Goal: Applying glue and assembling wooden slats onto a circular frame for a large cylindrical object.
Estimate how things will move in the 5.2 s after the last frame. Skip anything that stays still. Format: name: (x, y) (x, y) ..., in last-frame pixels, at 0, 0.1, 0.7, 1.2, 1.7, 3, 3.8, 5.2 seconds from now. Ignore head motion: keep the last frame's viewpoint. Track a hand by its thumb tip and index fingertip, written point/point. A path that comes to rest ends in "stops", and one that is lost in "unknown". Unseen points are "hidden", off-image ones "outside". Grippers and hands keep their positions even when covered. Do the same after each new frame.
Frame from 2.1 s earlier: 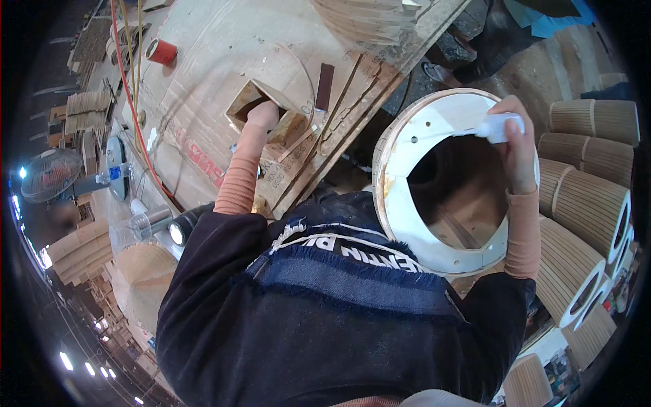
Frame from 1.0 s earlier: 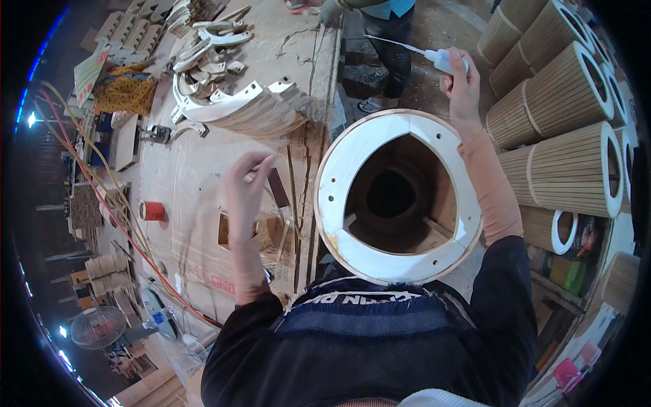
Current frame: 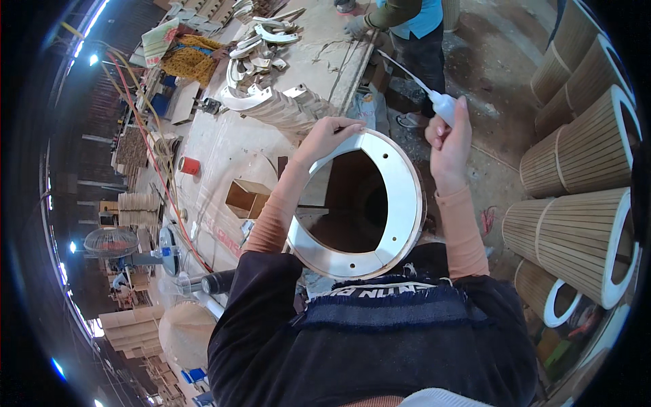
white glue bottle with long nozzle: (447, 108) (460, 117) (456, 119) (448, 118) (451, 117) (453, 118) (449, 120) (441, 128)
left hand: (358, 129)/(361, 125) (361, 131)/(363, 128) (365, 128)/(361, 131) (371, 129)/(362, 134) (371, 128)/(362, 134) (368, 131)/(365, 133) (369, 143)/(353, 122) (422, 205)/(395, 157)
right hand: (465, 100)/(442, 105) (476, 108)/(454, 112) (469, 109)/(453, 116) (460, 109)/(445, 115) (464, 108)/(448, 113) (467, 109)/(451, 116) (462, 110)/(446, 116) (434, 117)/(434, 123)

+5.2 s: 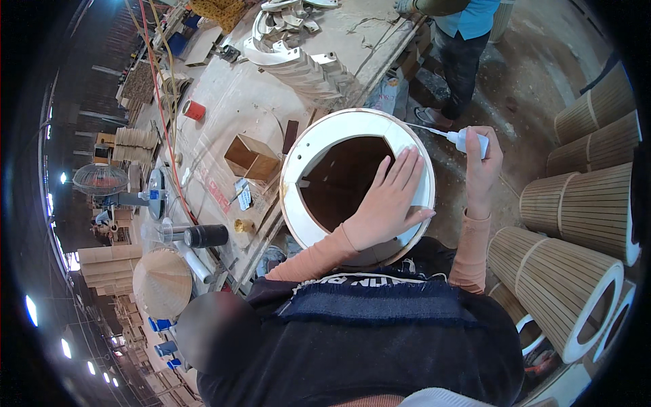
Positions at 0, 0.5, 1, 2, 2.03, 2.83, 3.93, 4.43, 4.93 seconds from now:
white glue bottle with long nozzle: (471, 142) (462, 139) (458, 138) (461, 143) (461, 143) (473, 150) (475, 159) (483, 163) (501, 190)
right hand: (469, 130)/(465, 135) (458, 127)/(458, 131) (452, 126)/(454, 129) (453, 131)/(458, 132) (454, 131)/(458, 132) (474, 137)/(467, 141) (484, 151)/(472, 151) (497, 156)/(481, 154) (516, 187)/(498, 179)

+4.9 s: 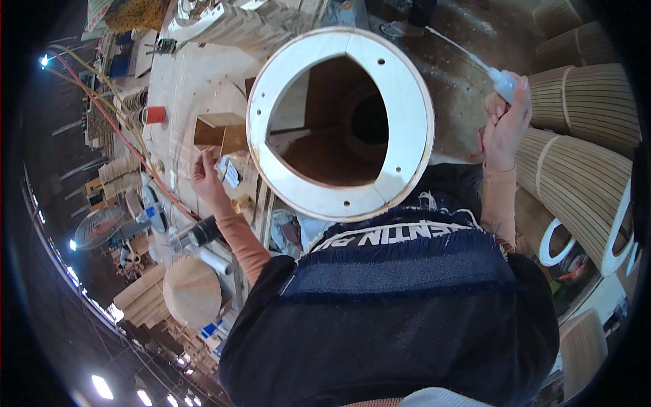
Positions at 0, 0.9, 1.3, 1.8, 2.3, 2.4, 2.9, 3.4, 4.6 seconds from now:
white glue bottle with long nozzle: (508, 86) (515, 94) (516, 95) (509, 112) (502, 211) (491, 229) (463, 266) (449, 262) (452, 255)
left hand: (207, 154)/(210, 149) (382, 210)/(380, 200) (381, 214)/(385, 194) (373, 213)/(397, 196) (201, 127)/(202, 130) (212, 125)/(209, 126) (235, 116)/(238, 117) (233, 114)/(240, 116) (343, 190)/(345, 182)
right hand: (525, 81)/(501, 74) (534, 90)/(504, 80) (533, 91)/(504, 81) (530, 109)/(502, 95) (517, 215)/(492, 208) (508, 232)/(485, 223) (476, 276)/(460, 263) (464, 272)/(450, 257) (464, 261)/(451, 252)

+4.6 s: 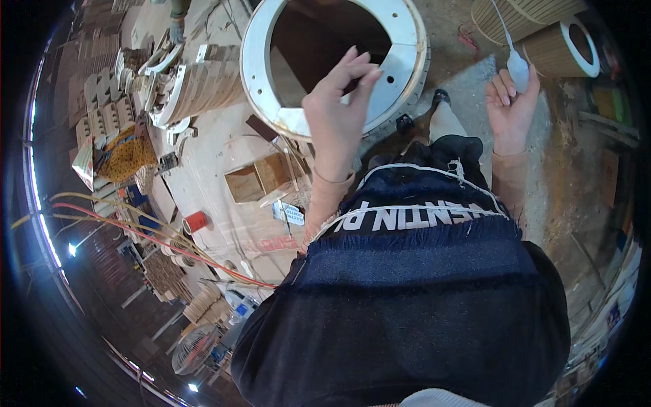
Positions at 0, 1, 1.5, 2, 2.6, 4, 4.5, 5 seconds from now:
white glue bottle with long nozzle: (519, 72) (553, 47) (560, 53) (567, 58) (563, 56) (558, 51) (554, 46) (552, 45)
left hand: (372, 74)/(367, 66) (414, 77)/(396, 35) (440, 78)/(399, 25) (444, 89)/(404, 31) (446, 100)/(408, 44) (451, 99)/(415, 44) (449, 108)/(419, 50) (448, 98)/(409, 45)
right hand: (531, 67)/(515, 69) (561, 43)/(550, 46) (568, 49)/(557, 52) (575, 56)/(564, 57) (571, 52)/(559, 48) (565, 47)/(552, 45) (562, 43)/(551, 46) (560, 41)/(549, 43)

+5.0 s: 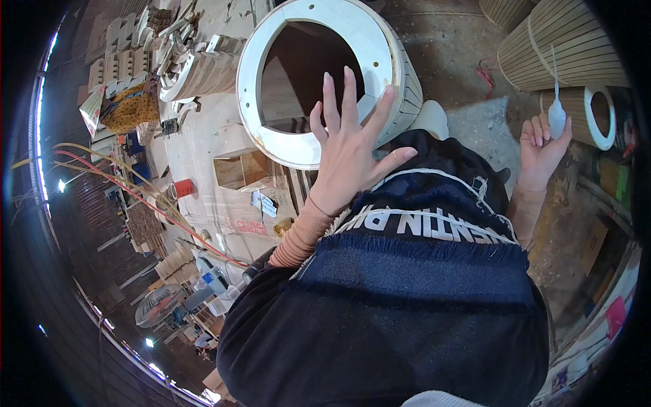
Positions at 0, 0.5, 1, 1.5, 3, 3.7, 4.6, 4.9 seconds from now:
white glue bottle with long nozzle: (556, 119) (554, 115) (558, 121) (557, 120) (550, 108) (508, 113) (503, 111) (505, 108)
left hand: (411, 152)/(389, 93) (416, 155)/(395, 94) (397, 154)/(374, 96) (410, 164)/(389, 104) (415, 153)/(386, 88) (302, 122)/(312, 121) (297, 120)/(314, 130) (298, 119)/(314, 129)
right hand: (568, 117)/(553, 115) (566, 114)/(551, 113) (569, 119)/(554, 113) (569, 117)/(554, 113) (564, 105)/(544, 104) (510, 99)/(500, 97) (499, 100)/(496, 92) (500, 97)/(499, 90)

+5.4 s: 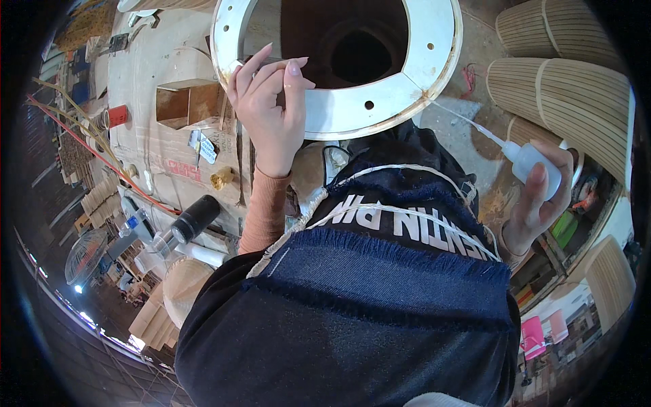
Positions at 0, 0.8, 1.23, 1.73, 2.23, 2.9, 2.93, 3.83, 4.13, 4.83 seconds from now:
white glue bottle with long nozzle: (535, 169) (544, 164) (546, 160) (552, 148) (550, 147) (585, 178) (585, 178) (572, 175) (556, 168) (542, 203)
right hand: (540, 162)/(535, 145) (550, 158)/(543, 141) (554, 151)/(546, 135) (561, 140)/(550, 126) (568, 142)/(550, 126) (600, 187)/(585, 153) (599, 187)/(584, 153) (585, 185)/(572, 153) (572, 179)/(558, 149) (555, 215)/(547, 186)

